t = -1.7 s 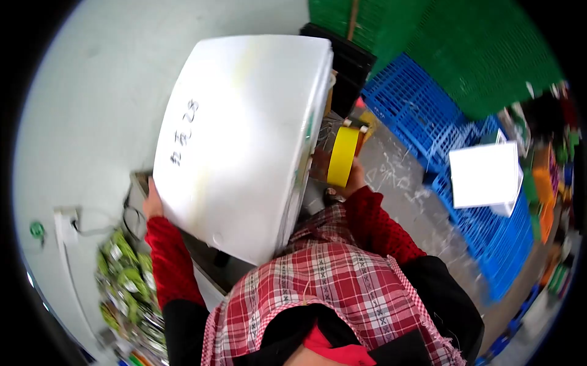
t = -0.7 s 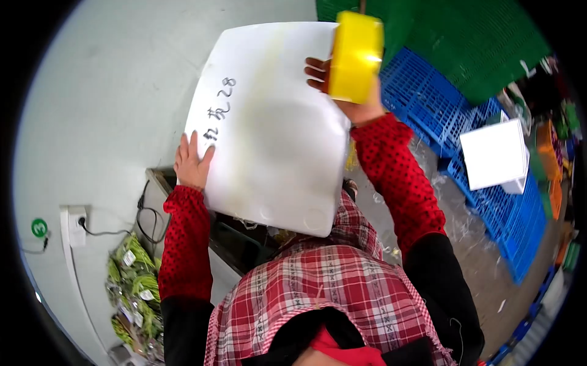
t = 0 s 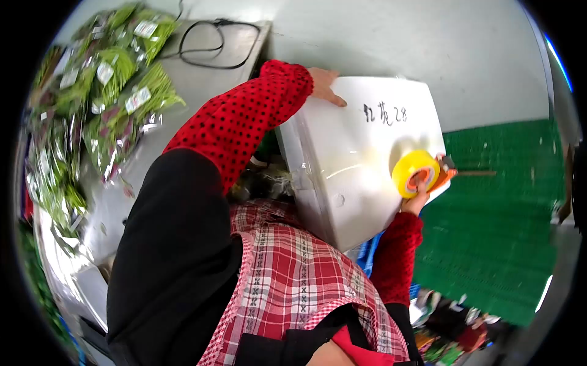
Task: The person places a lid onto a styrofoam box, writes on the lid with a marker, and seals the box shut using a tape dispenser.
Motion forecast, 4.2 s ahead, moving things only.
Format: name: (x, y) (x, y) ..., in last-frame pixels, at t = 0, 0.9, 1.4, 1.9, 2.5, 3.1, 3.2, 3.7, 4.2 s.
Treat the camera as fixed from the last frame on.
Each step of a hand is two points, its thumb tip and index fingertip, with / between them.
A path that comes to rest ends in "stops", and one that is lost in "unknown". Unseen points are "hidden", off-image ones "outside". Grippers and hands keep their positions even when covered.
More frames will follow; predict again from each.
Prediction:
orange tape dispenser with yellow tape roll: (421, 174) (415, 152) (404, 116) (381, 110) (357, 78) (350, 69) (352, 70) (373, 92) (404, 189)
left hand: (346, 104)/(341, 76) (402, 105)/(398, 116) (388, 79)/(394, 93) (332, 36)/(330, 46) (305, 79)/(301, 83) (301, 70)/(301, 71) (311, 76)/(308, 74) (339, 98)/(314, 79) (300, 66)/(286, 58)
right hand: (418, 178)/(423, 172) (419, 160)/(424, 152) (413, 122)/(425, 110) (389, 115)/(401, 96) (358, 74)/(370, 65) (348, 58)/(349, 51) (348, 58)/(349, 52) (377, 88)/(372, 76) (398, 211)/(411, 179)

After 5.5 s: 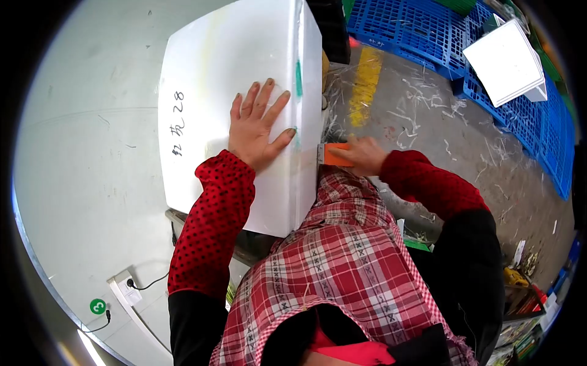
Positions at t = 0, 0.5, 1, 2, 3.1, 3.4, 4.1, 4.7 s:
orange tape dispenser with yellow tape roll: (337, 154) (334, 152) (331, 99) (212, 100) (154, 108) (155, 108) (180, 61) (255, 33)
right hand: (352, 164)/(334, 149) (344, 157)/(340, 148) (343, 75)/(331, 76) (229, 98)/(190, 66) (149, 109)/(148, 105) (147, 110)/(148, 107) (177, 64)/(166, 64) (270, 27)/(271, 22)

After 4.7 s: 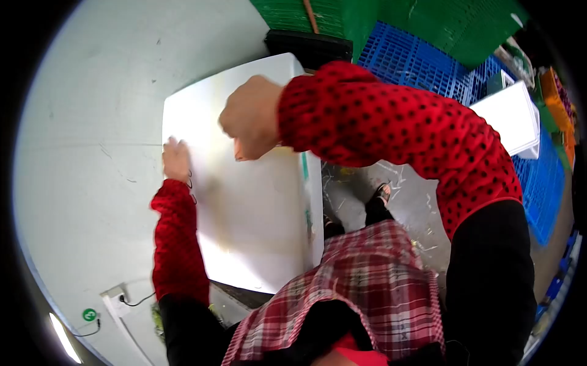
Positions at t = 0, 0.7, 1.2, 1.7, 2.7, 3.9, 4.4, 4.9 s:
orange tape dispenser with yellow tape roll: (240, 149) (293, 150) (329, 151) (358, 166) (295, 121) (130, 277) (153, 272) (153, 265)
white styrofoam box with labeled lid: (243, 178) (246, 167) (245, 166) (241, 175) stops
left hand: (184, 144)/(172, 138) (243, 104)/(217, 94) (245, 100)/(212, 94) unknown
right hand: (255, 144)/(257, 133) (255, 142)/(231, 122) (348, 168)/(324, 141) (365, 177)/(356, 160) (302, 90)/(280, 87) (125, 272)/(125, 283) (148, 272)/(149, 273) (151, 265)/(151, 264)

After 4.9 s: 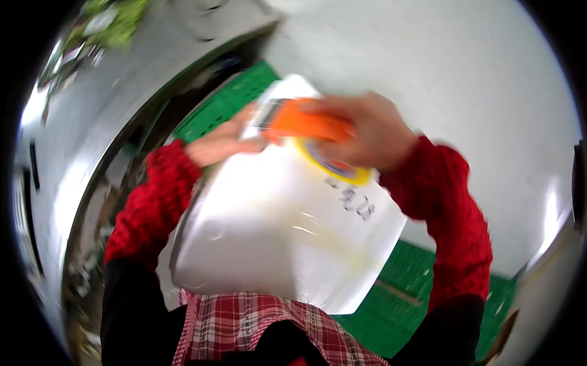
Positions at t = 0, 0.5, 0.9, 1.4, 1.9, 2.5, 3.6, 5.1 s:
orange tape dispenser with yellow tape roll: (319, 135) (396, 211) (346, 211) (357, 240) (372, 282) (155, 286) (152, 236) hidden
left hand: (264, 138)/(269, 108) (167, 96)/(174, 86) (337, 176)/(373, 158) (347, 198)/(370, 179) (368, 232)/(355, 223) (99, 210)/(90, 206) (123, 183)/(115, 157) (319, 213)/(345, 188)
right hand: (329, 148)/(315, 112) (397, 228)/(397, 209) (347, 224)/(351, 212) (326, 202)/(328, 193) (386, 284)/(389, 257) (194, 323)/(164, 274) (157, 253)/(141, 213) (282, 232)/(280, 226)

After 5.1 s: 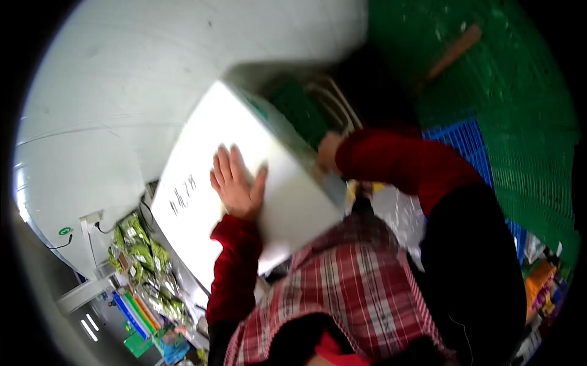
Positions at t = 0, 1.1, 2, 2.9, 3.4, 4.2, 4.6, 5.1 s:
orange tape dispenser with yellow tape roll: hidden (265, 79) (417, 256) (332, 283) (239, 320) (234, 325) (225, 332) (181, 285)
left hand: (262, 173)/(234, 150) (244, 120)/(219, 97) (244, 114)/(216, 99) (319, 286)/(317, 270) (222, 321)/(226, 315) (211, 323)/(219, 318) (204, 318)/(212, 314) (186, 336)/(179, 336)
right hand: (336, 169)/(332, 167) (260, 62)/(257, 68) (433, 246)/(416, 226) (337, 291)/(338, 278) (239, 310)/(228, 308) (239, 318)/(232, 312) (229, 341)/(230, 343) (211, 321)/(212, 321)

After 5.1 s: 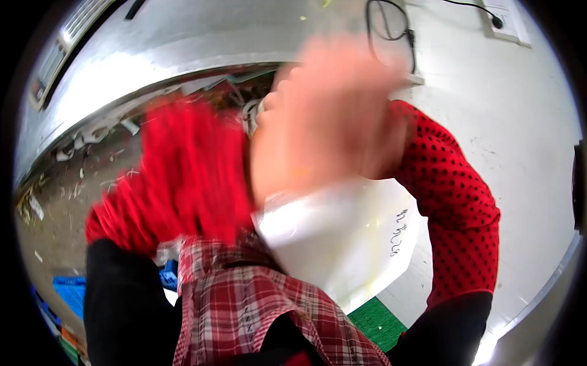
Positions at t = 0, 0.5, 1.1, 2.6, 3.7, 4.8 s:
orange tape dispenser with yellow tape roll: (377, 109) (437, 108) (435, 176) (394, 301) outside (264, 341)
left hand: (383, 133)/(386, 95) (335, 232)/(346, 198) (321, 210)/(324, 179) (326, 206)/(344, 184) (303, 319)/(332, 312) (251, 342)/(266, 338)
right hand: (276, 109)/(267, 101) (442, 102)/(438, 88) (441, 172)/(445, 161) (398, 307)/(405, 302) outside (255, 346)/(260, 347)

